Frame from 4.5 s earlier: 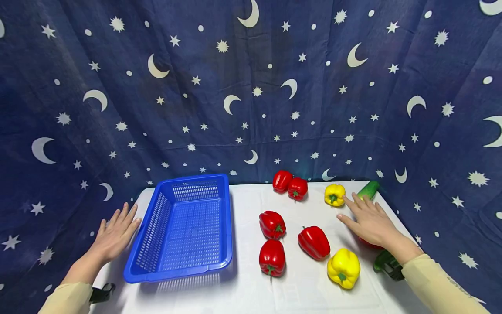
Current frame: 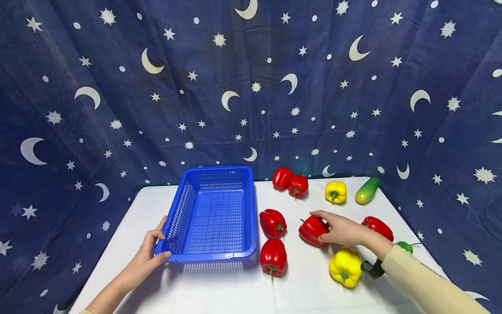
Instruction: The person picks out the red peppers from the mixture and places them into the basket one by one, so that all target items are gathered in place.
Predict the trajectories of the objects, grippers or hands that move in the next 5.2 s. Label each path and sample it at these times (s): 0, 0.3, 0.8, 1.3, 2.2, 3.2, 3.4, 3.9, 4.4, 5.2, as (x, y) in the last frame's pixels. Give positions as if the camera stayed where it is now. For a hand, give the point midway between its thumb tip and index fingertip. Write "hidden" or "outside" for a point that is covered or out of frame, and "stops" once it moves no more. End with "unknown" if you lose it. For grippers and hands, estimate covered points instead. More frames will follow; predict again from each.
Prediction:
red bell pepper: (314, 231) (316, 224) (316, 223) (315, 223) (313, 223) (313, 223) (312, 221) (302, 195) (277, 185) (251, 177)
right hand: (317, 228) (320, 221) (320, 220) (315, 215) (313, 219) (314, 221) (313, 218) (304, 194) (279, 183) (253, 176)

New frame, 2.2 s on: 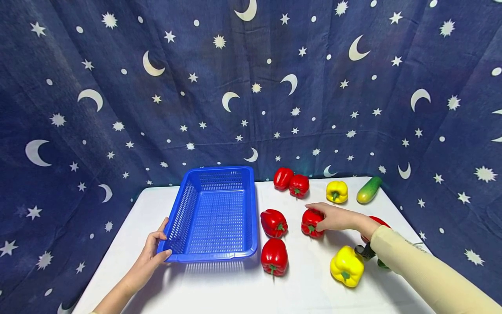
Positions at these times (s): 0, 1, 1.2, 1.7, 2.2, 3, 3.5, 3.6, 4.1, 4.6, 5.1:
red bell pepper: (314, 223) (313, 223) (313, 221) (302, 195) (278, 185) (252, 177) (235, 174) (231, 174) (213, 171) (201, 180) (203, 187)
right hand: (313, 219) (315, 220) (314, 218) (304, 194) (279, 183) (254, 176) (236, 172) (232, 171) (214, 169) (202, 178) (205, 185)

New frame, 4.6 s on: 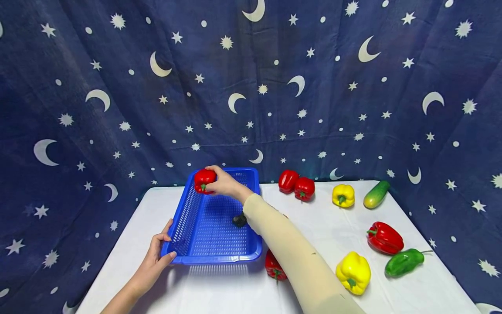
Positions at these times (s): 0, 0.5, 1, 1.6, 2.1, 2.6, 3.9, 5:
red bell pepper: (206, 181) (208, 188) (208, 193) (207, 196) stops
right hand: (207, 179) (210, 187) (211, 191) (210, 194) (212, 192) (212, 187) (267, 178) (290, 218)

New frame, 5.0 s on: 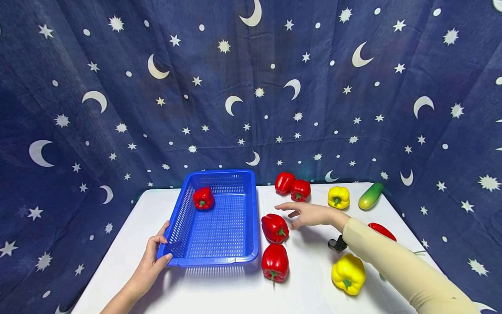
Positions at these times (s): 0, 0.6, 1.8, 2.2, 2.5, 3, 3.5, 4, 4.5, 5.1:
red bell pepper: (275, 229) (275, 229) (275, 229) (274, 228) (275, 228) (280, 224) (284, 222) stops
right hand: (286, 219) (281, 222) (278, 225) (278, 226) (277, 226) (282, 223) (284, 220) stops

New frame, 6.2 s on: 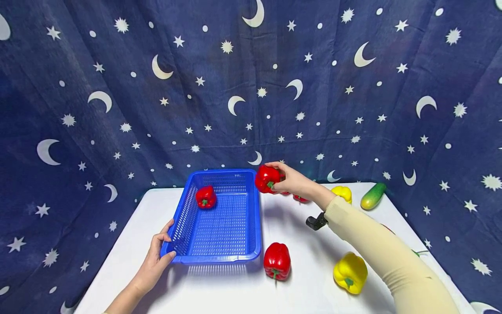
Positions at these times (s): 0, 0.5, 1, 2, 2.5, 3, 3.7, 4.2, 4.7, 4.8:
red bell pepper: (268, 180) (252, 179) (238, 177) (219, 173) (215, 176) (218, 180) (222, 185) (224, 188) stops
right hand: (271, 178) (255, 178) (239, 175) (220, 172) (216, 174) (220, 178) (224, 183) (226, 187) stops

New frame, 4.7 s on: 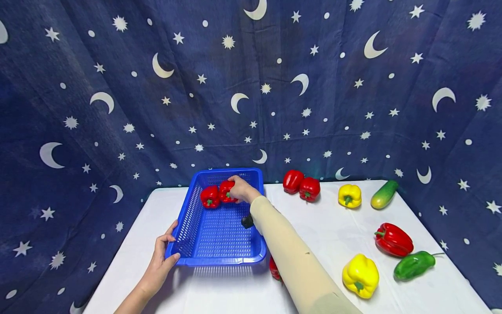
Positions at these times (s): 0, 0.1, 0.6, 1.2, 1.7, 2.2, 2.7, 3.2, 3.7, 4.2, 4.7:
right hand: (231, 189) (231, 189) (232, 191) (232, 192) (235, 189) (233, 183) (232, 179) (243, 181) (262, 188) (278, 204) (287, 227)

